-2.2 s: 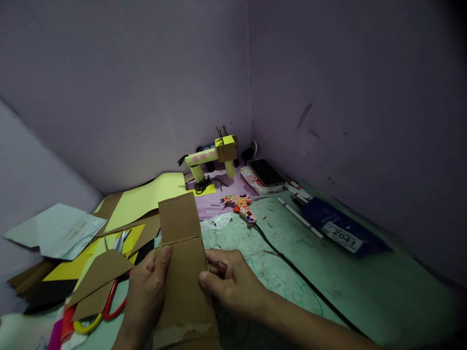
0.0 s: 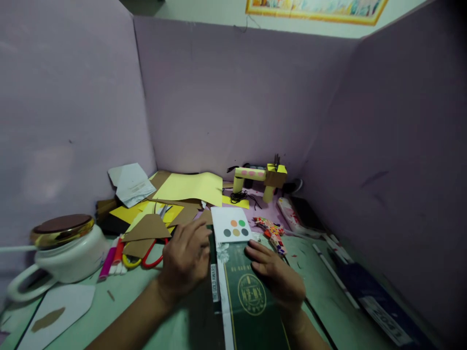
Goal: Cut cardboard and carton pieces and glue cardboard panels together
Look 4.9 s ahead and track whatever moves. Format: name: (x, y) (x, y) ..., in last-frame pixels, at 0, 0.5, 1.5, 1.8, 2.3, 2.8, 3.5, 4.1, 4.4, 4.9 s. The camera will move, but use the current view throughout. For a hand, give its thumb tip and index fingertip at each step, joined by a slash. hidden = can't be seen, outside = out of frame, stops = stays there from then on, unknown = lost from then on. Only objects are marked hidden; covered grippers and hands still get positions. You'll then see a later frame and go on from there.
long green-and-brown carton strip with flap: (247, 287) (235, 283) (250, 278) (251, 279) (248, 282) (247, 281) (245, 279) (231, 282) (237, 276) (239, 276)
square green-and-brown carton piece with barcode: (215, 279) (210, 241) (221, 235) (224, 237) (224, 239) (221, 237) (212, 239) (204, 241) (199, 228) (200, 226)
left hand: (208, 248)/(213, 234) (229, 252)/(224, 235) (232, 254)/(221, 227) (232, 253)/(222, 228) (233, 255)/(225, 230) (233, 253)/(224, 230) (227, 241)/(223, 233) (209, 231)/(204, 231) (191, 219)/(186, 220) (190, 218)/(186, 217)
right hand: (254, 274)/(251, 267) (248, 274)/(241, 268) (251, 269)/(244, 248) (261, 263)/(247, 256) (250, 266)/(253, 266) (247, 268)/(246, 264) (252, 265)/(243, 238) (238, 266)/(239, 254) (243, 259)/(247, 258) (245, 254)/(243, 243)

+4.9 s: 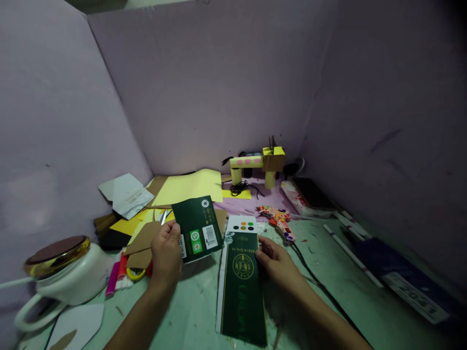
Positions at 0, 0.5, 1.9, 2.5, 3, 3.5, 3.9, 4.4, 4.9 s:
long green-and-brown carton strip with flap: (242, 275) (247, 267) (229, 240) (198, 205) (205, 196) stops
square green-and-brown carton piece with barcode: (197, 228) (199, 230) (165, 208) (153, 206) (170, 213) (249, 303) (264, 324) (263, 327) (229, 319)
small plain brown cardboard rectangle: (221, 221) (221, 221) (221, 221) (221, 221) (192, 234) (251, 235) (267, 238) (262, 241) (270, 241)
left hand: (184, 222)/(182, 221) (186, 222)/(184, 220) (152, 220)/(155, 211) (143, 213)/(148, 225) (158, 214)/(158, 226) (241, 279)/(242, 281) (255, 284)/(249, 298) (256, 288)/(255, 294) (237, 270)/(232, 284)
right hand: (248, 250)/(246, 237) (258, 245)/(255, 228) (244, 220)/(242, 207) (208, 214)/(213, 210) (203, 232)/(210, 212) (266, 234)/(268, 238) (273, 240)/(275, 230) (263, 247)/(265, 235) (284, 241)/(289, 228)

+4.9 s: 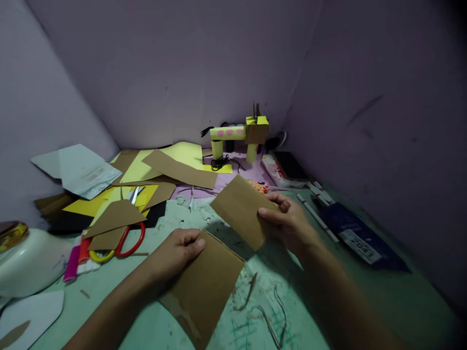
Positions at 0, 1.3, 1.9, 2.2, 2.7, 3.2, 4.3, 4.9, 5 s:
square green-and-brown carton piece with barcode: (203, 287) (199, 308) (218, 282) (220, 285) (215, 287) (216, 288) (217, 281) stops
small plain brown cardboard rectangle: (246, 211) (241, 237) (224, 208) (224, 208) (224, 210) (224, 209) (222, 214) stops
left hand: (213, 241)/(208, 255) (217, 247)/(213, 253) (215, 235)/(212, 244) (217, 236)/(214, 242) (216, 237)/(209, 246) (215, 233)/(207, 245) (208, 237)/(205, 239) stops
right hand: (260, 211)/(266, 198) (256, 195)/(256, 195) (227, 236)/(225, 222) (228, 236)/(229, 221) (234, 226)/(232, 228) (229, 246)/(227, 228) (228, 237)/(230, 229) (230, 232)/(228, 232) (232, 230)/(234, 236)

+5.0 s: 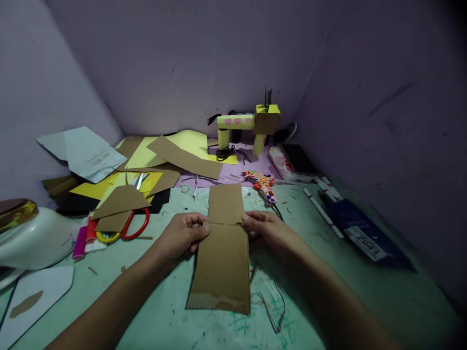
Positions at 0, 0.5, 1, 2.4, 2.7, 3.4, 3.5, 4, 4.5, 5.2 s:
long green-and-brown carton strip with flap: (184, 158) (184, 158) (184, 158) (197, 151) (207, 183) (234, 173) (237, 173) (240, 184) (231, 186) (241, 168)
square green-and-brown carton piece with barcode: (221, 267) (229, 245) (298, 192) (250, 207) (246, 223) (237, 235) (237, 235) (242, 237) (233, 231) (243, 221)
left hand: (215, 229)/(212, 227) (211, 215)/(208, 211) (193, 205)/(191, 207) (193, 156)/(191, 155) (195, 187)/(192, 194) (216, 194)/(217, 213) (218, 199)/(225, 216) (236, 214)/(236, 209) (229, 207)/(231, 204) (237, 219)/(239, 210)
right hand: (237, 219)/(238, 226) (229, 243)/(219, 234) (283, 189)/(291, 180) (256, 200)/(248, 197) (251, 206)/(242, 201) (238, 220)/(238, 206) (240, 218)/(240, 204) (239, 213)/(235, 208) (234, 222)/(227, 217) (243, 218)/(236, 206)

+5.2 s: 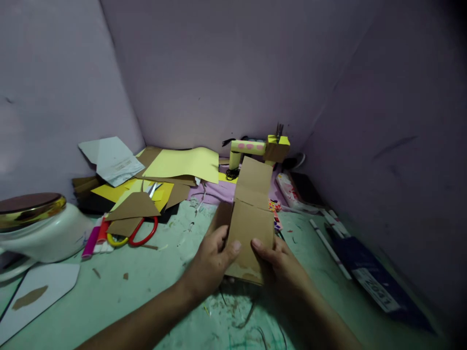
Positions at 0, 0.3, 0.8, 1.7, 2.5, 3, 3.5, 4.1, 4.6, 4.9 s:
long green-and-brown carton strip with flap: (253, 193) (261, 195) (274, 199) (247, 204) (245, 207) (234, 197) (239, 197) stops
square green-and-brown carton piece with barcode: (250, 244) (252, 253) (259, 257) (236, 273) (238, 270) (222, 259) (230, 262) stops
left hand: (245, 241)/(246, 232) (240, 255)/(246, 260) (247, 271)/(234, 277) (234, 235)/(233, 247) (243, 241)/(241, 234) (229, 231)/(228, 227) (234, 228)/(228, 224) (231, 232)/(223, 223) (238, 234)/(226, 222) (237, 234)/(226, 223)
right hand: (250, 241)/(244, 227) (254, 240)/(244, 228) (259, 243)/(248, 226) (242, 256)/(230, 230) (250, 247)/(235, 244) (273, 241)/(243, 247) (250, 250)/(254, 264) (247, 249)/(254, 264) (245, 252)/(252, 263) (244, 254)/(249, 263)

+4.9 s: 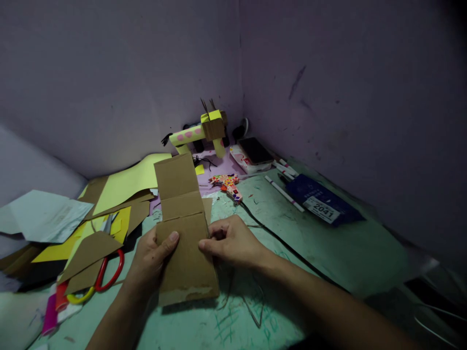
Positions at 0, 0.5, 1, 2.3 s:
right hand: (200, 246)/(204, 253) (203, 247)/(209, 250) (203, 248)/(204, 251) (190, 239)/(192, 246)

